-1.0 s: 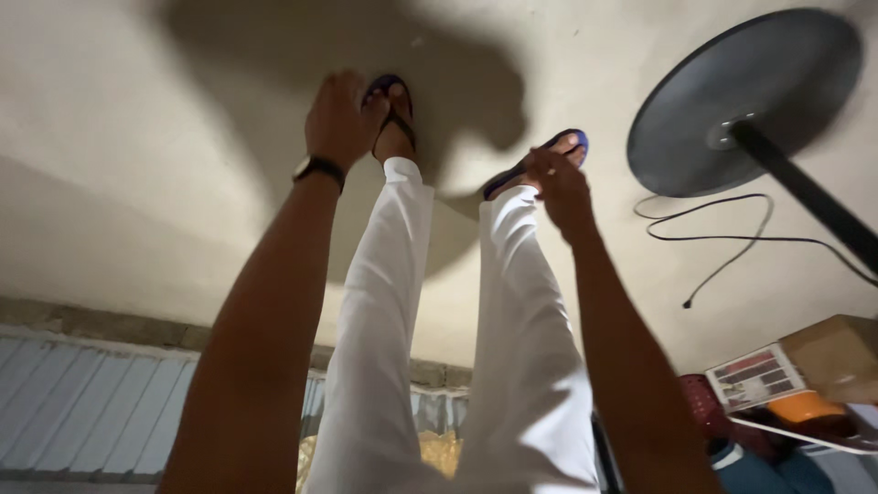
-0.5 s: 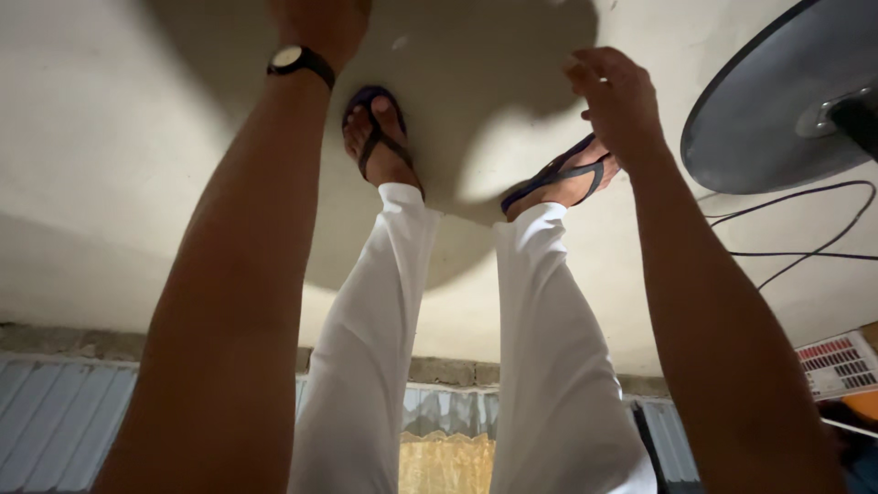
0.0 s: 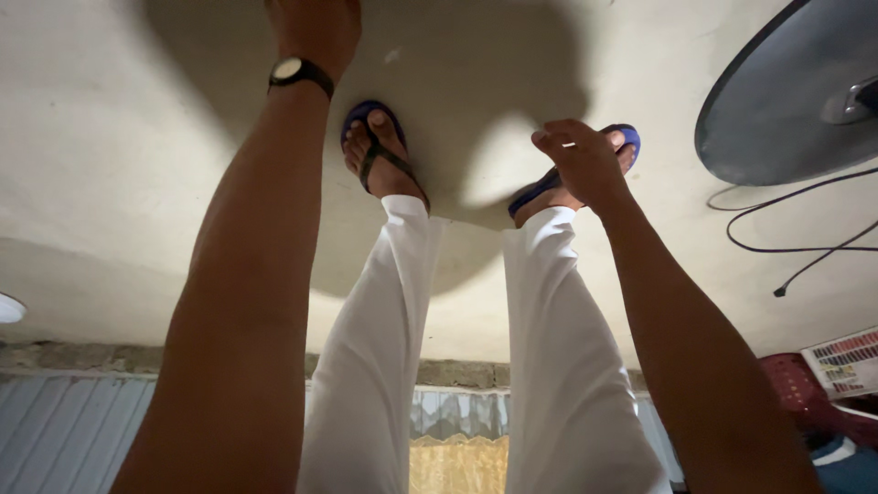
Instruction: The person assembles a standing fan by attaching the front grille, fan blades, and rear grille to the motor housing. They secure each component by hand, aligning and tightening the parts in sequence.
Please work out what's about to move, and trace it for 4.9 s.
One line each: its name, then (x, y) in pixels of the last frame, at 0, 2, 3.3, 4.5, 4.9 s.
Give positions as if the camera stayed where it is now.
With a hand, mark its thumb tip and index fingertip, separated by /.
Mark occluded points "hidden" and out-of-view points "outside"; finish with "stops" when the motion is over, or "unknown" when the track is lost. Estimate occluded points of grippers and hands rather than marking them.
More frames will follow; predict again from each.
left hand: (349, 21)/outside (379, 128)/(345, 77) unknown

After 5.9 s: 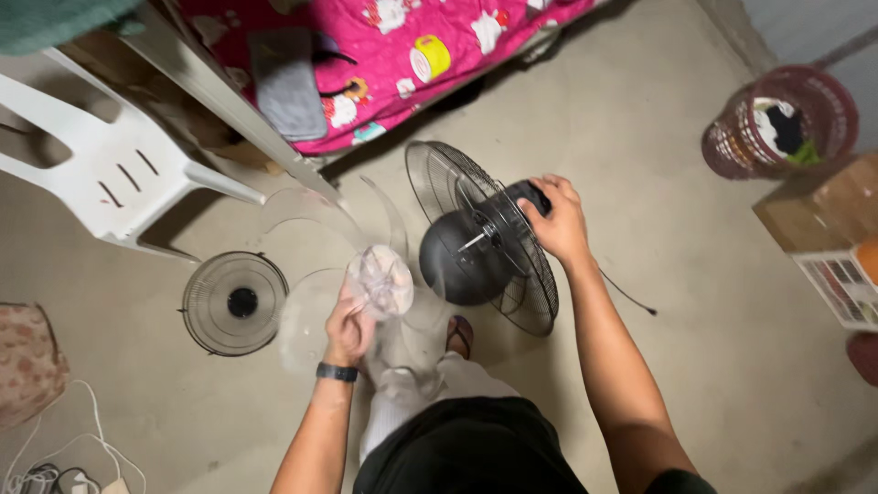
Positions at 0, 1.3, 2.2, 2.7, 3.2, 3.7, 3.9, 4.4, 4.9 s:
clear plastic fan blade: (379, 283) (441, 269) (442, 260) (442, 256) (411, 269) (387, 277) (389, 275) (402, 270) (410, 267)
left hand: (358, 300)/(367, 253) (447, 272)/(423, 232) (448, 268)/(427, 229) (446, 270)/(424, 232) (415, 281)/(393, 246) (387, 285)/(366, 253) (388, 284)/(368, 252) (403, 280)/(383, 246) (409, 278)/(393, 238)
right hand: (523, 203)/(533, 182) (515, 203)/(527, 180) (514, 205)/(525, 181) (525, 211)/(539, 189) (471, 310)/(469, 312) (452, 237)/(448, 244) (452, 238)/(448, 244) (452, 239)/(448, 245) (481, 330)/(481, 304)

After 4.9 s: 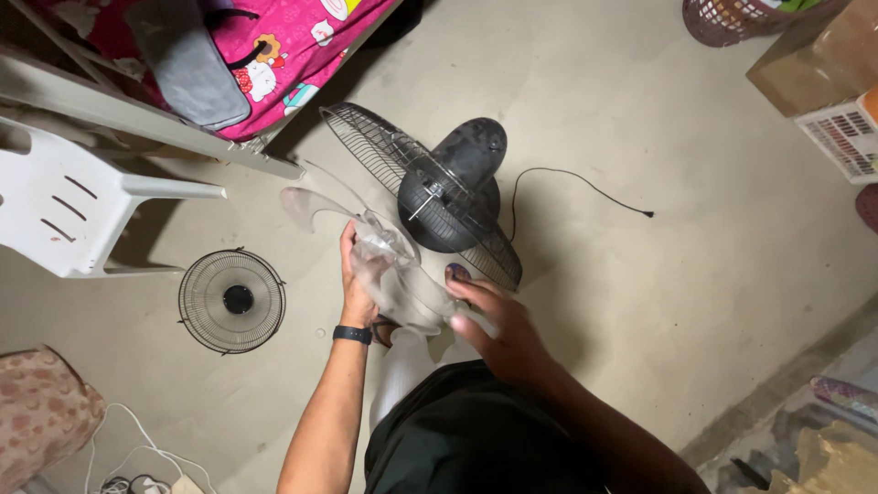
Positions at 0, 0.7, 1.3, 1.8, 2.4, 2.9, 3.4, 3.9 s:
clear plastic fan blade: (383, 247) (393, 234) (393, 235) (395, 234) (402, 229) (409, 221) (413, 219) (417, 218)
left hand: (383, 260)/(357, 219) (385, 257)/(369, 207) (396, 252)/(366, 209) (403, 252)/(370, 209) (418, 250)/(374, 206) (430, 240)/(388, 196) (430, 236)/(391, 194) (436, 235)/(394, 192)
right hand: (460, 314)/(458, 282) (473, 159)/(486, 129) (466, 169)/(476, 137) stops

